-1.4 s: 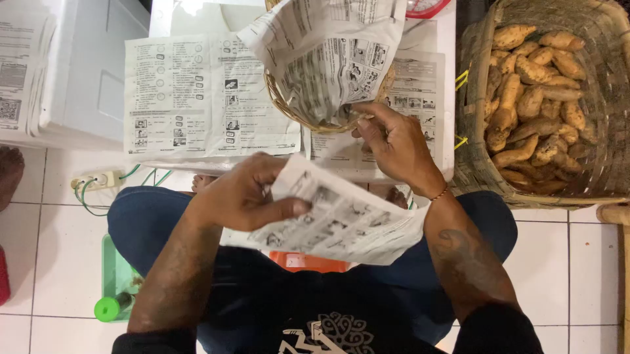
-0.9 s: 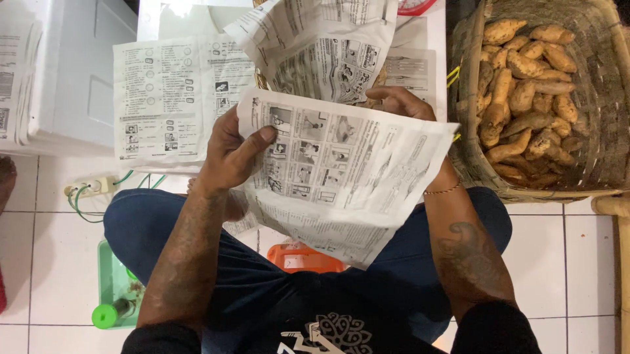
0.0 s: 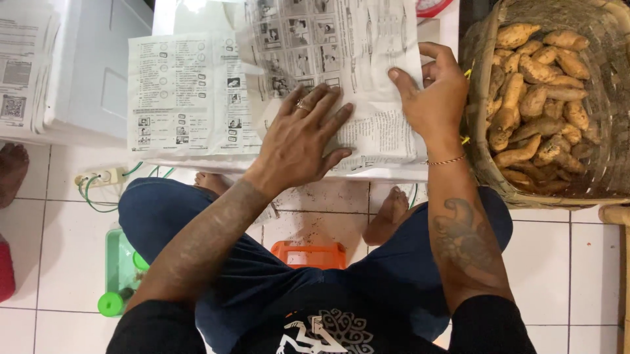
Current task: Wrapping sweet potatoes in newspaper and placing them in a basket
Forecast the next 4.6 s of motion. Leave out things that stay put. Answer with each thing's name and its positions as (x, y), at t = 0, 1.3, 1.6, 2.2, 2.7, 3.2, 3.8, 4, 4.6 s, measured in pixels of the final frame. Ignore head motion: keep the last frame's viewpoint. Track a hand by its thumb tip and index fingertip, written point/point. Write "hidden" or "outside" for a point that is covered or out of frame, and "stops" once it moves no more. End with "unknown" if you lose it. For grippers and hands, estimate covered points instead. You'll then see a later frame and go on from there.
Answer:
small woven basket: hidden (330, 91) (329, 94) (329, 93) (331, 92) (332, 100) (346, 109) stops
newspaper sheet with picture grid: (335, 79) (314, 80) (314, 83) (318, 91) (323, 89) (322, 94) (331, 87) stops
printed newspaper sheet: hidden (371, 31) (371, 31) (371, 31) (371, 31) (360, 26) (393, 75) (391, 39) (391, 39)
left hand: (355, 151)/(351, 105) (326, 135)/(319, 126) (328, 136)/(317, 126) (326, 142)/(318, 128) (323, 144)/(316, 122) (362, 159)/(359, 116) (287, 118)/(306, 123) (298, 126)/(320, 132) (296, 126)/(316, 130)
right hand: (394, 72)/(415, 51) (324, 113)/(322, 95) (336, 113)/(336, 107) (351, 99)/(360, 101) (358, 91)/(353, 94) (374, 29)/outside (389, 78)/(420, 26) (347, 103)/(340, 91) (335, 129)/(332, 133)

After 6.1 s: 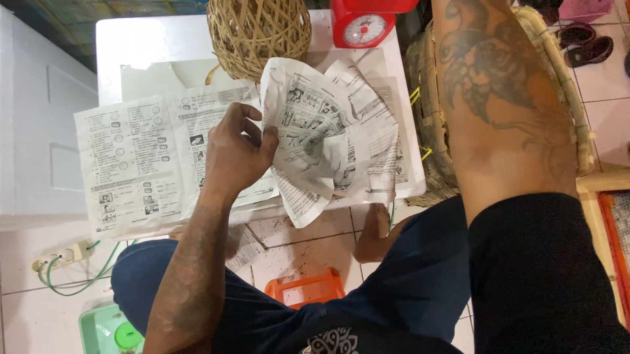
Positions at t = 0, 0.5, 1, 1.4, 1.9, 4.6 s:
newspaper sheet with picture grid: (310, 138) (309, 140) (306, 141) (303, 146) (303, 149) (303, 153)
left hand: (269, 132)/(257, 120) (271, 132)/(259, 119) (271, 129)/(262, 110) (274, 131)/(269, 111) stops

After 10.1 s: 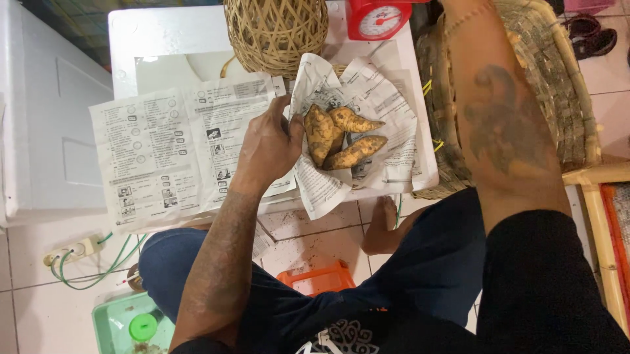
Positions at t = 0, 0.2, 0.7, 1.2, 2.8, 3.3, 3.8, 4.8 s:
newspaper sheet with picture grid: (320, 157) (320, 158) (319, 164) (318, 167) (316, 161) (317, 163) (315, 167) (314, 173)
long pale sweet potato: hidden (384, 79) (349, 111) (348, 107) (341, 112) stops
right hand: (394, 4)/(401, 4) (381, 71)/(380, 50) (348, 122)/(352, 99) (355, 117)/(358, 100) unknown

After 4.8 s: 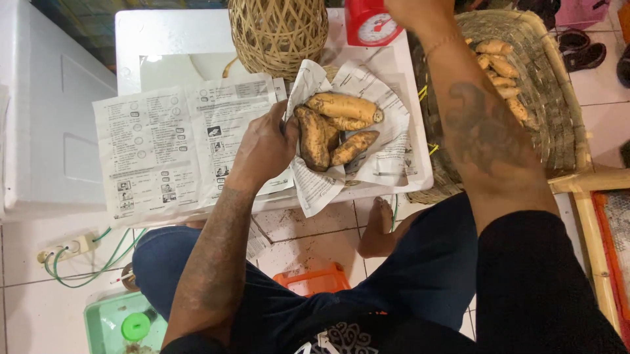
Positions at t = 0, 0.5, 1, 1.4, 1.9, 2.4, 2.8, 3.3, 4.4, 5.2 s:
small woven basket: (345, 128) (344, 124) (345, 125) (345, 128) (344, 129) (348, 130) (355, 134) (352, 137) (364, 179) (364, 179)
newspaper sheet with picture grid: (315, 171) (314, 171) (316, 173) (316, 175) (315, 176) (315, 177) (320, 176) (357, 165) (357, 184) (365, 175)
printed newspaper sheet: (386, 120) (386, 120) (386, 120) (386, 120) (386, 120) (386, 120) (386, 120) (354, 84) (417, 107) (417, 107)
plump orange sweet potato: hidden hidden hidden (342, 120) (338, 128) (357, 130) stops
left hand: (297, 119)/(296, 103) (295, 119)/(295, 104) (296, 117)/(296, 101) (294, 116)/(293, 101) (295, 117)/(293, 103) (294, 112)/(288, 100) (295, 109)/(287, 117) (328, 165)/(321, 177) (305, 179)/(285, 149) (289, 179)/(298, 178)

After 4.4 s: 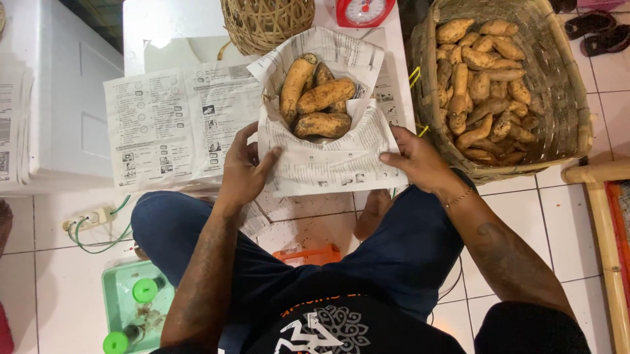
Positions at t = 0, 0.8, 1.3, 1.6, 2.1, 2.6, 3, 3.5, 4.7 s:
small woven basket: (318, 100) (318, 100) (318, 100) (318, 100) (318, 100) (318, 100) (318, 100) (323, 143) (319, 147)
newspaper sheet with picture grid: (333, 157) (334, 146) (332, 117) (332, 100) (327, 91) (314, 98) (315, 107) (319, 114) (323, 107)
left hand: (278, 149)/(262, 122) (257, 146)/(265, 144) (244, 117)/(253, 126) (269, 127)/(262, 124) (262, 114)/(261, 123) (246, 103)/(261, 98) (228, 109)/(220, 98) (305, 143)/(285, 121) (269, 114)/(268, 92)
right hand: (381, 157)/(379, 131) (414, 134)/(399, 118) (410, 103)/(401, 108) (389, 120)/(383, 98) (404, 78)/(396, 96) (316, 68)/(321, 17) (312, 104)/(304, 96) (297, 103)/(297, 98) (308, 82)/(331, 84)

